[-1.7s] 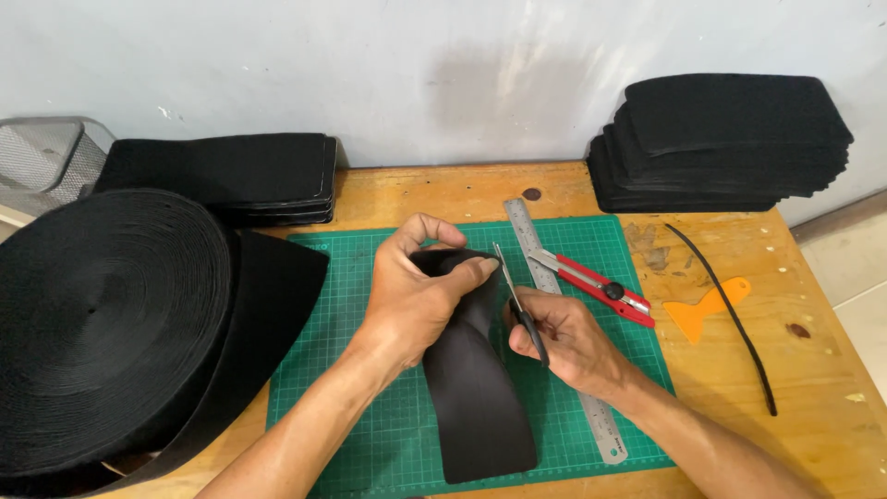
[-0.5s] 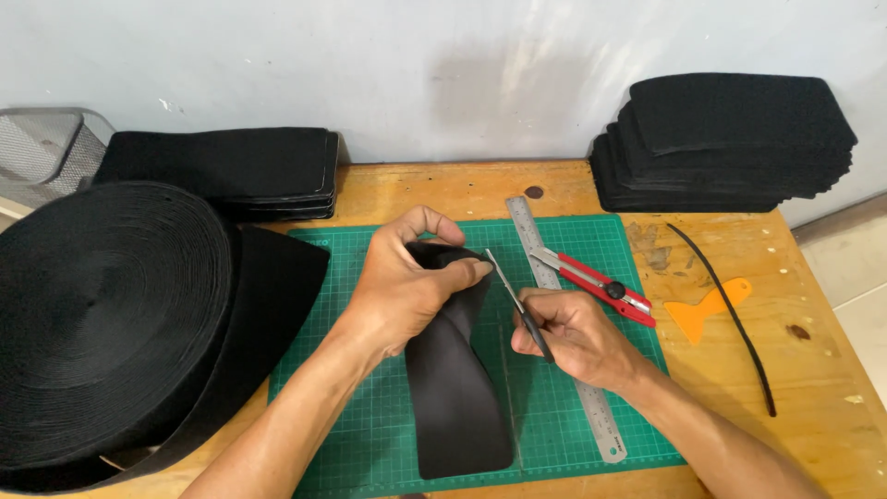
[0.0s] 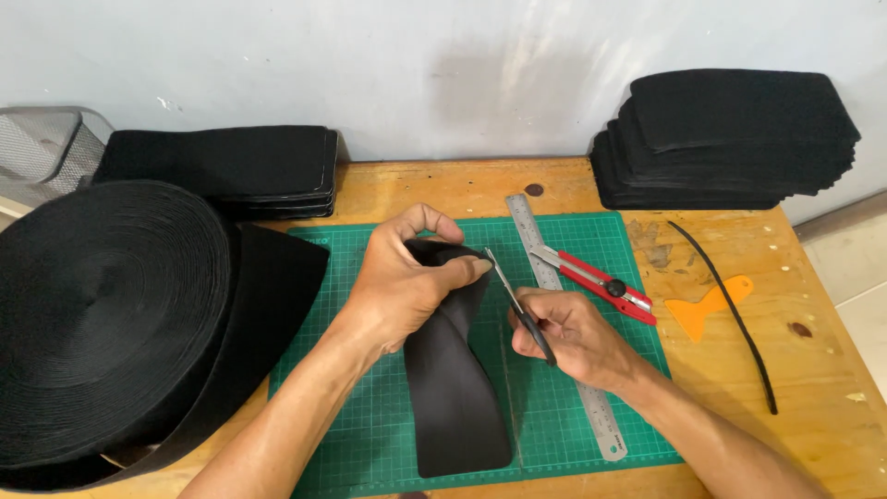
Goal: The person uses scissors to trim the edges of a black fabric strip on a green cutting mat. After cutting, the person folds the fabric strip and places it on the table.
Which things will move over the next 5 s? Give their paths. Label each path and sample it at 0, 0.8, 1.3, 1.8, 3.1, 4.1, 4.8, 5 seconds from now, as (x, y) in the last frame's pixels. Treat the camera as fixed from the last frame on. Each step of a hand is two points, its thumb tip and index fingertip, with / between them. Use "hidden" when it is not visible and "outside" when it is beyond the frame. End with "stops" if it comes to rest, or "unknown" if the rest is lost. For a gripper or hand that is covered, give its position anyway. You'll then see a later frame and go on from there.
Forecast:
black fabric strip: (452, 369) (408, 340) (408, 342) (432, 354) (476, 371) (465, 337) (475, 336) (479, 338)
black-handled scissors: (521, 308) (527, 285) (605, 240) (570, 258) (571, 248) (546, 266) stops
left hand: (480, 270)/(465, 243) (436, 240)/(420, 218) (441, 239)/(428, 222) (465, 252)/(452, 233) (517, 301)/(501, 281) (508, 295)/(475, 265) (520, 297)/(509, 287) (529, 287)/(522, 280)
right hand: (499, 338)/(531, 355) (539, 293)/(502, 335) (619, 256)/(552, 264) (556, 270)/(543, 292) (544, 277)/(573, 245) (522, 295)/(550, 265) (518, 304)/(544, 276) (521, 298)/(546, 273)

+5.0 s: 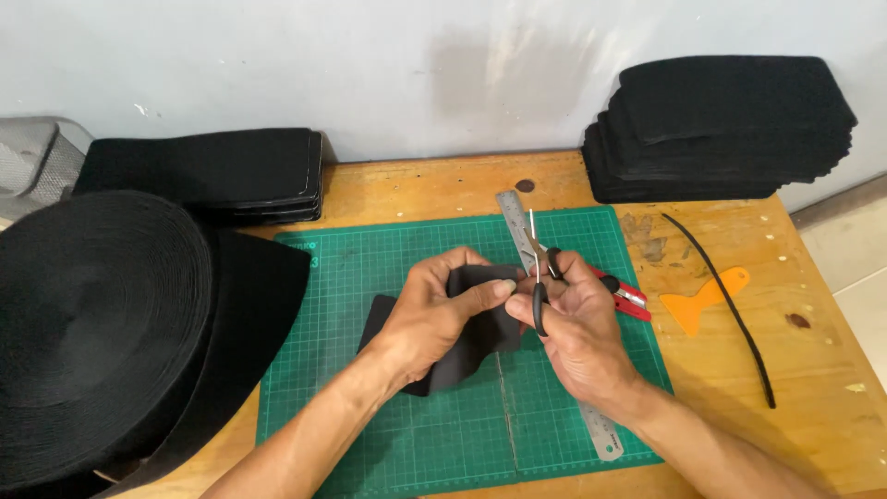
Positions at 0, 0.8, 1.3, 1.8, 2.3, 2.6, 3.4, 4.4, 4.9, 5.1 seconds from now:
black fabric strip: (468, 340) (443, 293) (451, 304) (458, 315) (465, 326) (466, 324) (458, 325) (422, 333) (410, 332) (409, 331)
black-handled scissors: (539, 269) (514, 297) (510, 299) (511, 302) (509, 304) (506, 304) (504, 304) (498, 309) stops
left hand: (517, 287)/(510, 281) (464, 247)/(473, 250) (468, 257)/(479, 261) (480, 260)/(491, 265) (487, 264)/(497, 269) (484, 260)/(487, 278) (484, 261)/(485, 284) (462, 272)/(480, 275) (455, 277)/(470, 284) (454, 282)/(469, 287)
right hand: (511, 298)/(536, 272) (492, 325)/(520, 342) (487, 325)/(521, 344) (485, 328)/(511, 349) (488, 326)/(508, 354) (491, 329)/(509, 348) (491, 325)/(505, 353) (484, 334)/(500, 361) (483, 338)/(502, 364) (482, 342)/(502, 367)

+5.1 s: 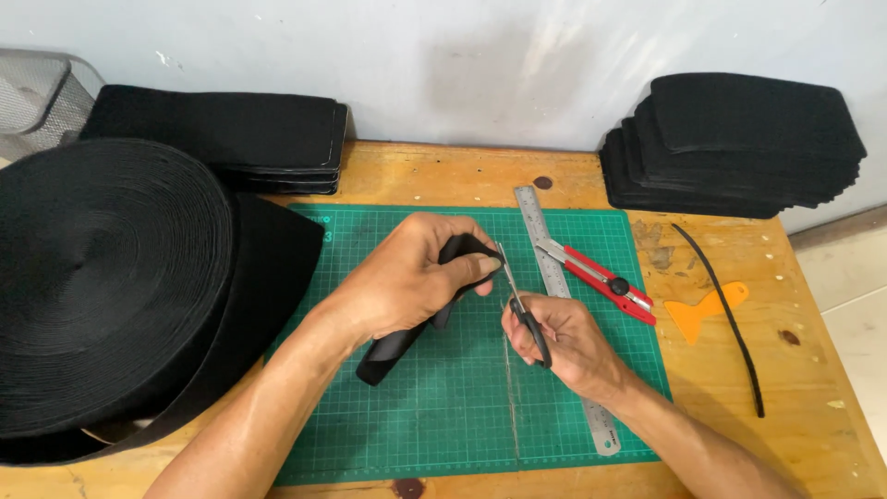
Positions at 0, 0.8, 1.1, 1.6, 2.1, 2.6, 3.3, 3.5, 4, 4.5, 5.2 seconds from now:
black fabric strip: (438, 313) (436, 318) (430, 318) (423, 320) (445, 303) (475, 297) (473, 305) (470, 305) (466, 303) (459, 303) (479, 290)
black-handled scissors: (521, 305) (521, 307) (520, 307) (517, 309) (553, 285) (542, 289) (534, 292) (533, 291) (531, 293) (526, 292) (589, 265)
left hand: (489, 268)/(502, 275) (489, 275)/(500, 285) (486, 275)/(495, 284) (479, 276)/(487, 288) (479, 255)/(493, 268) (505, 247)/(516, 250) (505, 252)/(518, 254) (501, 251)/(515, 252) (498, 253)/(512, 252) (493, 254)/(509, 256) (507, 243)/(500, 225)
right hand: (506, 331)/(520, 359) (507, 334)/(518, 354) (507, 336)/(520, 355) (500, 340)/(524, 360) (544, 302)/(549, 330) (531, 314)/(534, 335) (514, 322)/(525, 337) (511, 321)/(527, 340) (513, 322)/(525, 337) (512, 317)/(538, 340) (546, 286)/(564, 255)

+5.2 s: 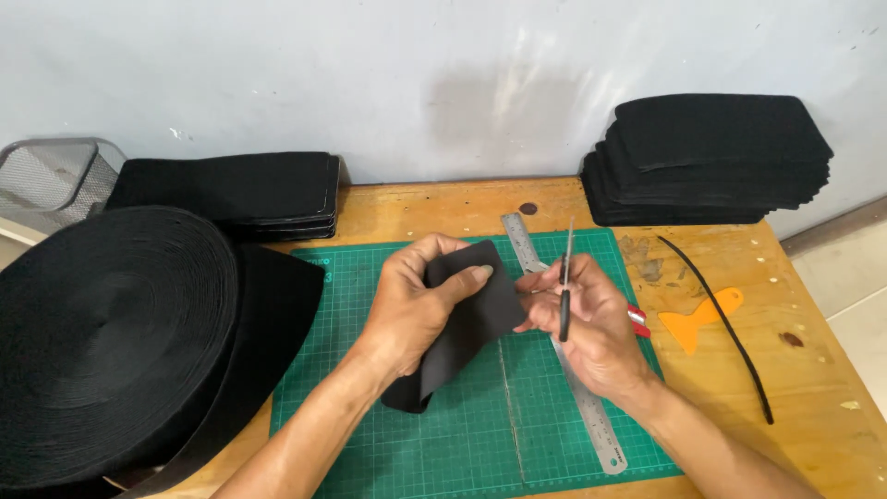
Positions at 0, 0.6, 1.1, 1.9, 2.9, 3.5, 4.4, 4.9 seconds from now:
black fabric strip: (464, 316) (402, 294) (439, 292) (480, 300) (538, 281) (535, 238) (535, 226) (678, 168)
black-handled scissors: (565, 284) (642, 236) (536, 302) (508, 359) stops
left hand: (485, 271)/(479, 254) (401, 226)/(400, 210) (429, 238)/(423, 220) (465, 244)/(463, 247) (496, 282)/(452, 230) (430, 242)/(432, 234) (429, 231)/(421, 216) (581, 172)/(573, 146)
right hand: (528, 307)/(544, 276) (624, 247)/(601, 261) (524, 323)/(560, 313) (515, 323)/(535, 349) (563, 303)/(555, 291) (605, 232)/(611, 222) (624, 229)/(623, 220) (804, 162)/(832, 151)

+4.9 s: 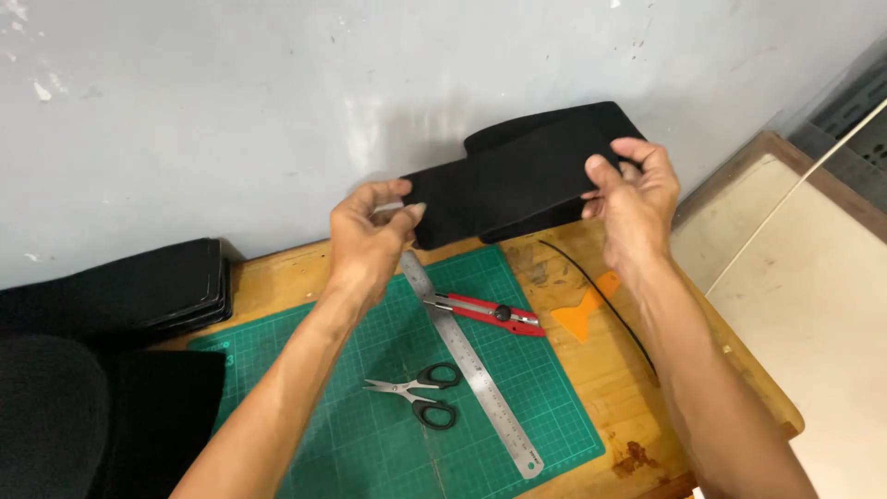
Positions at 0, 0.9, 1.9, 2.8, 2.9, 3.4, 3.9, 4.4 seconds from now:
black fabric strip: (513, 183) (508, 154) stops
black-handled scissors: (417, 394) (417, 394) (417, 394) (408, 316) (415, 326) stops
steel ruler: (467, 360) (467, 360) (464, 304) (483, 328) stops
red utility knife: (488, 313) (488, 313) (477, 282) (492, 306) stops
large roll of black fabric: (76, 419) (76, 419) outside outside outside outside outside outside
left hand: (419, 211)/(409, 189) (449, 157)/(438, 150) (175, 371)/(170, 350) (158, 451)/(168, 401) (220, 473)/(222, 417) outside outside/(138, 488) outside
right hand: (596, 161)/(616, 146) (595, 130)/(611, 114) (462, 337)/(459, 306) (414, 338)/(404, 320) (392, 388)/(380, 358) outside/(266, 478) (353, 484)/(336, 461) (436, 437)/(436, 426)

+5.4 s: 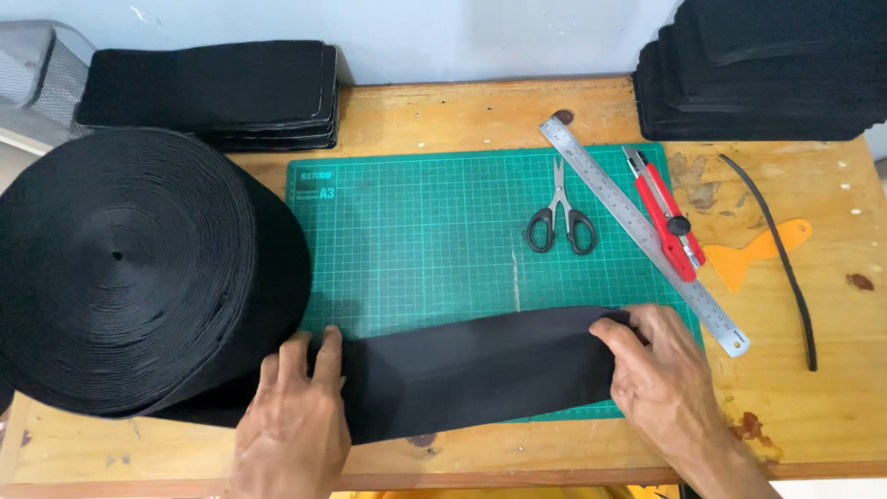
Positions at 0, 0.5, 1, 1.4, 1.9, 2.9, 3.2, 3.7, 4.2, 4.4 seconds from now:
large roll of black fabric: (139, 274) (134, 273) (133, 263) (131, 262) (81, 248) (133, 239) (178, 243) (228, 257) stops
left hand: (339, 385)/(329, 329) (323, 347)/(320, 348) (349, 370)/(321, 352) (346, 368)/(313, 319) (370, 355)/(268, 265) (365, 351)/(339, 318) (369, 387)/(371, 308) (453, 373)/(423, 294) (558, 391)/(534, 305) (547, 379)/(567, 300)
right hand: (636, 340)/(595, 325) (625, 339)/(591, 328) (660, 361)/(614, 325) (645, 339)/(611, 326) (638, 327)/(610, 322) (645, 335)/(610, 325) (649, 327)/(625, 321) (599, 358)/(622, 306) (622, 353)/(635, 321) (655, 350)/(649, 326)

